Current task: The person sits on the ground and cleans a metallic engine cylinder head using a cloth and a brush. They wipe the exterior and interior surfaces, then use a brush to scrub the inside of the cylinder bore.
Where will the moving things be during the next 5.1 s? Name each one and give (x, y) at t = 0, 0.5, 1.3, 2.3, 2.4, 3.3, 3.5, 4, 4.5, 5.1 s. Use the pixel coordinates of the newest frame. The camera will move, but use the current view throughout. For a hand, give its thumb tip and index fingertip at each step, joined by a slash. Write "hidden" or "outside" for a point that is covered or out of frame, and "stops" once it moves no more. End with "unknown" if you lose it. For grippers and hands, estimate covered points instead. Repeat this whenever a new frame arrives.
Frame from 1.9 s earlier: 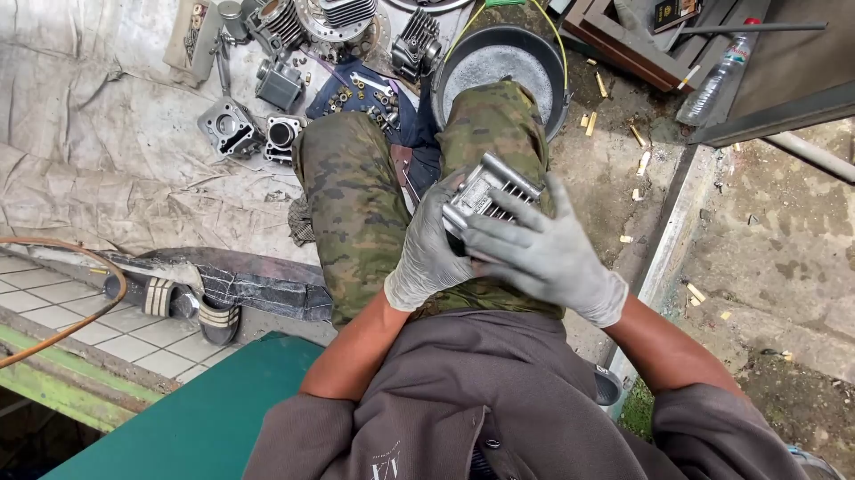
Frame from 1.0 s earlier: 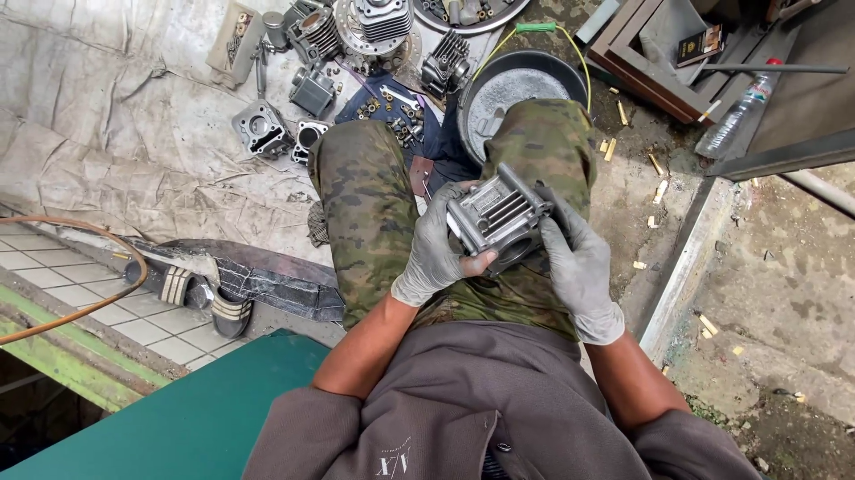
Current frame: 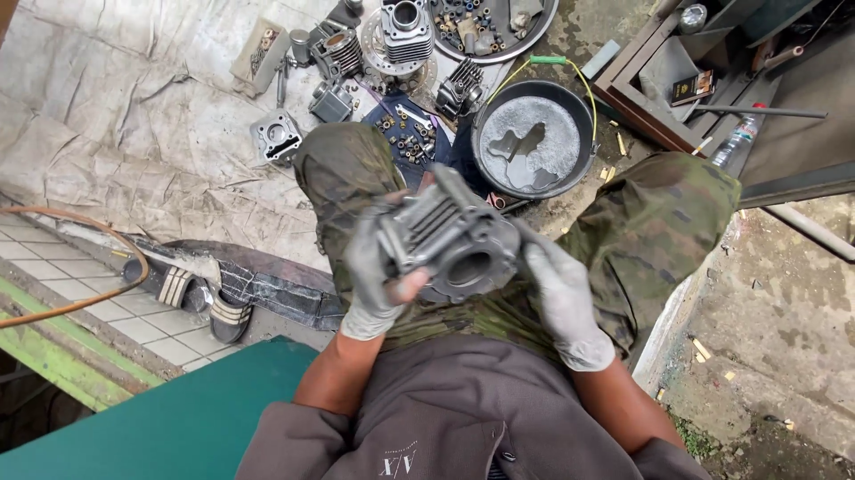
finned metal engine cylinder block: (448, 240) (381, 169) (359, 187) (392, 182) (392, 181) (385, 179) (373, 176) (371, 178) (361, 172) (369, 173)
left hand: (439, 278)/(408, 197) (344, 168)/(381, 160) (405, 219)/(327, 189) (424, 222)/(355, 179) (424, 221)/(355, 176) (350, 186)/(323, 171) (350, 188)/(320, 169) (327, 181)/(316, 168) (315, 171)/(314, 164) (320, 174)/(315, 165)
right hand: (524, 249)/(515, 226) (434, 108)/(417, 92) (389, 158)/(364, 134) (410, 266)/(378, 204) (415, 220)/(377, 168) (428, 108)/(414, 89) (409, 144)/(388, 111) (390, 213)/(385, 153) (401, 216)/(397, 154) (392, 255)/(380, 198)

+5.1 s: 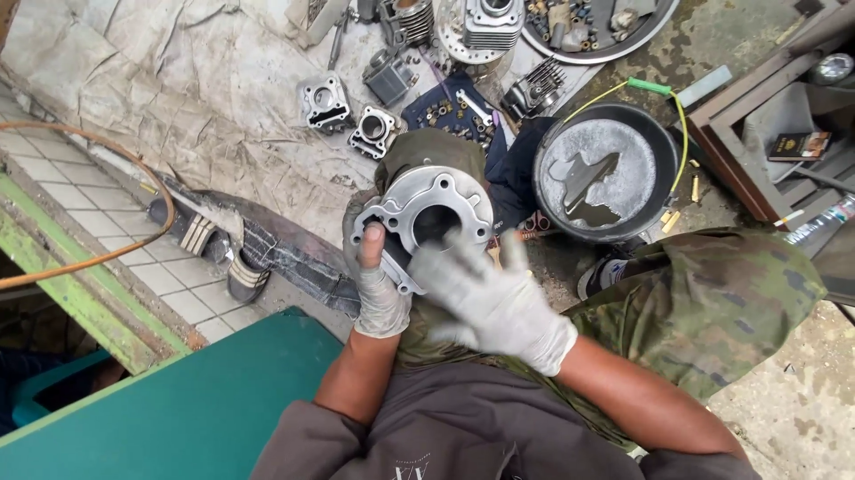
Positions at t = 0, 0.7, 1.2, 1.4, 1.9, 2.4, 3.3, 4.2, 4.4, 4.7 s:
finned metal engine cylinder block: (426, 227) (425, 229) (421, 230) (423, 231) (422, 233) (423, 231) (408, 231) (424, 236) stops
left hand: (372, 225)/(367, 202) (378, 227)/(373, 198) (381, 230)/(375, 204) (374, 231)/(369, 206) (373, 232)/(363, 202) (391, 236)/(359, 205) (336, 218)/(363, 211) (336, 225)/(354, 213) (342, 219)/(366, 208) (341, 220)/(361, 209)
right hand: (432, 318)/(431, 248) (453, 277)/(462, 196) (447, 283)/(455, 202) (445, 298)/(446, 229) (449, 290)/(447, 225) (444, 283)/(438, 227) (456, 285)/(467, 217) (465, 280)/(470, 204) (444, 317)/(431, 259) (465, 278)/(469, 210)

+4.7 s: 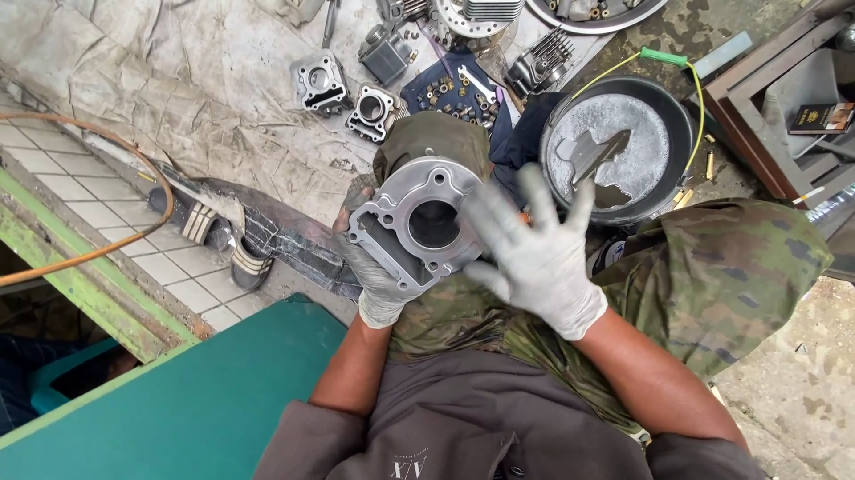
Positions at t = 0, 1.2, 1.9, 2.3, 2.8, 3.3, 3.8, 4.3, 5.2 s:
left hand: (336, 213)/(356, 200) (332, 211)/(357, 196) (335, 212)/(362, 196) (328, 218)/(350, 205) (341, 217)/(358, 200) (338, 210)/(359, 197) (341, 215)/(357, 201) (347, 218)/(353, 202) (364, 227)/(346, 206)
right hand: (464, 271)/(466, 200) (439, 307)/(420, 256) (438, 336)/(411, 279) (458, 270)/(459, 201) (445, 293)/(441, 235) (436, 333)/(410, 280) (434, 336)/(407, 283) (435, 324)/(413, 271) (447, 298)/(437, 234)

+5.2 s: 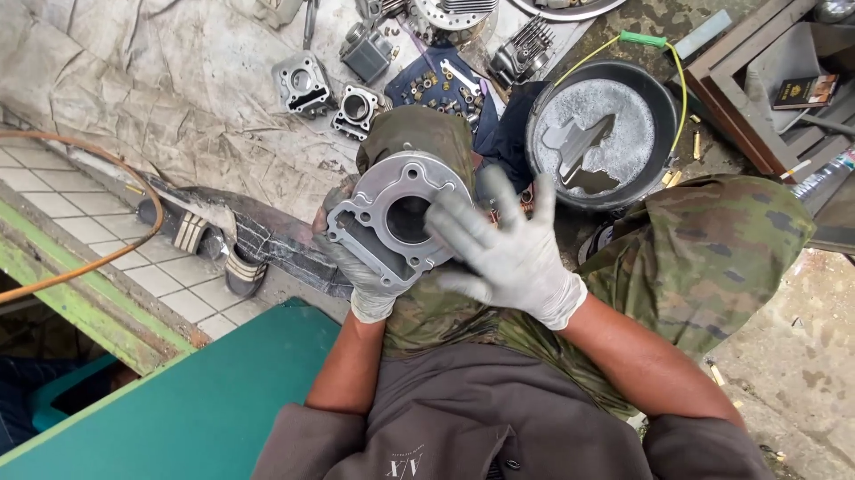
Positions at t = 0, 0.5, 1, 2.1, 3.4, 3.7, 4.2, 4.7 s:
left hand: (349, 222)/(331, 203) (361, 225)/(328, 204) (373, 226)/(325, 205) (334, 230)/(327, 208) (418, 232)/(330, 199) (414, 228)/(334, 200) (352, 240)/(326, 211) (311, 223)/(325, 203)
right hand: (435, 289)/(421, 226) (435, 283)/(423, 222) (434, 283)/(424, 223) (427, 301)/(412, 243) (427, 290)/(418, 229) (426, 294)/(410, 238) (422, 301)/(406, 246) (423, 305)/(403, 259)

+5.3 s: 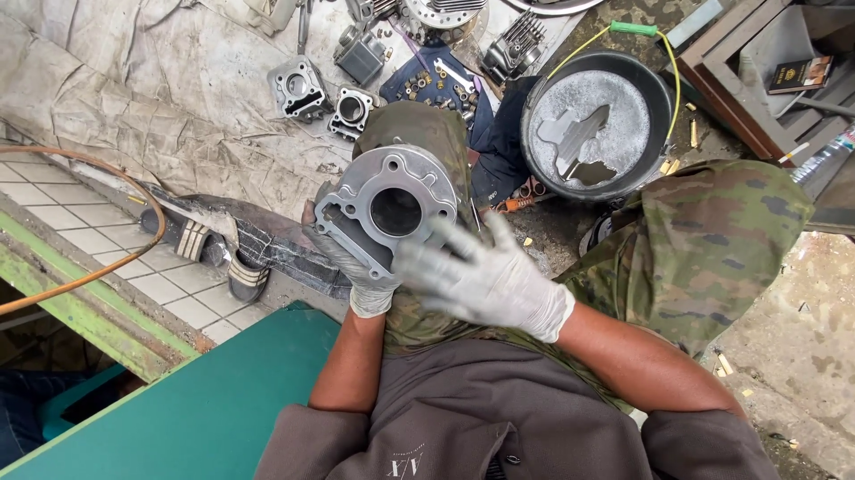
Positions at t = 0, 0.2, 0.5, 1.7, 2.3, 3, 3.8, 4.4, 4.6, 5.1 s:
left hand: (336, 222)/(314, 202) (393, 230)/(316, 202) (397, 234)/(316, 200) (387, 226)/(320, 208) (422, 229)/(317, 204) (414, 232)/(311, 202) (432, 236)/(316, 203) (399, 228)/(324, 199) (395, 229)/(324, 199) (403, 230)/(323, 205)
right hand: (422, 299)/(401, 253) (421, 292)/(402, 245) (423, 290)/(404, 242) (419, 298)/(398, 252) (420, 293)/(401, 246) (421, 290)/(402, 245) (420, 298)/(401, 247) (422, 289)/(407, 235) (419, 295)/(402, 245) (415, 301)/(400, 253)

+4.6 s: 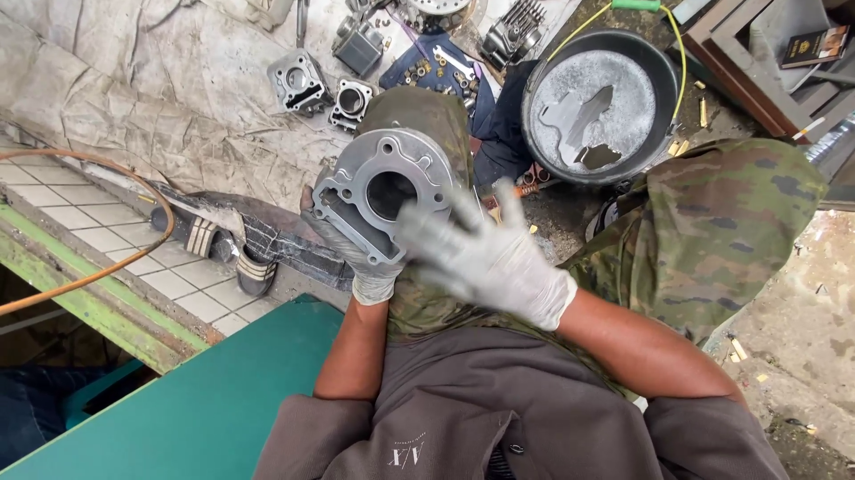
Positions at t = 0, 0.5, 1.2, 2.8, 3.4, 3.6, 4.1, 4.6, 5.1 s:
left hand: (390, 219)/(320, 192) (398, 220)/(319, 197) (342, 200)/(329, 192) (319, 204)/(327, 180) (434, 222)/(333, 194) (439, 232)/(328, 192) (439, 229)/(336, 187) (434, 224)/(336, 187) (389, 200)/(317, 188)
right hand: (416, 284)/(396, 234) (412, 290)/(394, 243) (416, 290)/(392, 246) (418, 323)/(394, 248) (424, 289)/(416, 214) (430, 265)/(429, 191) (420, 288)/(408, 222) (414, 302)/(394, 247) (426, 269)/(419, 200)

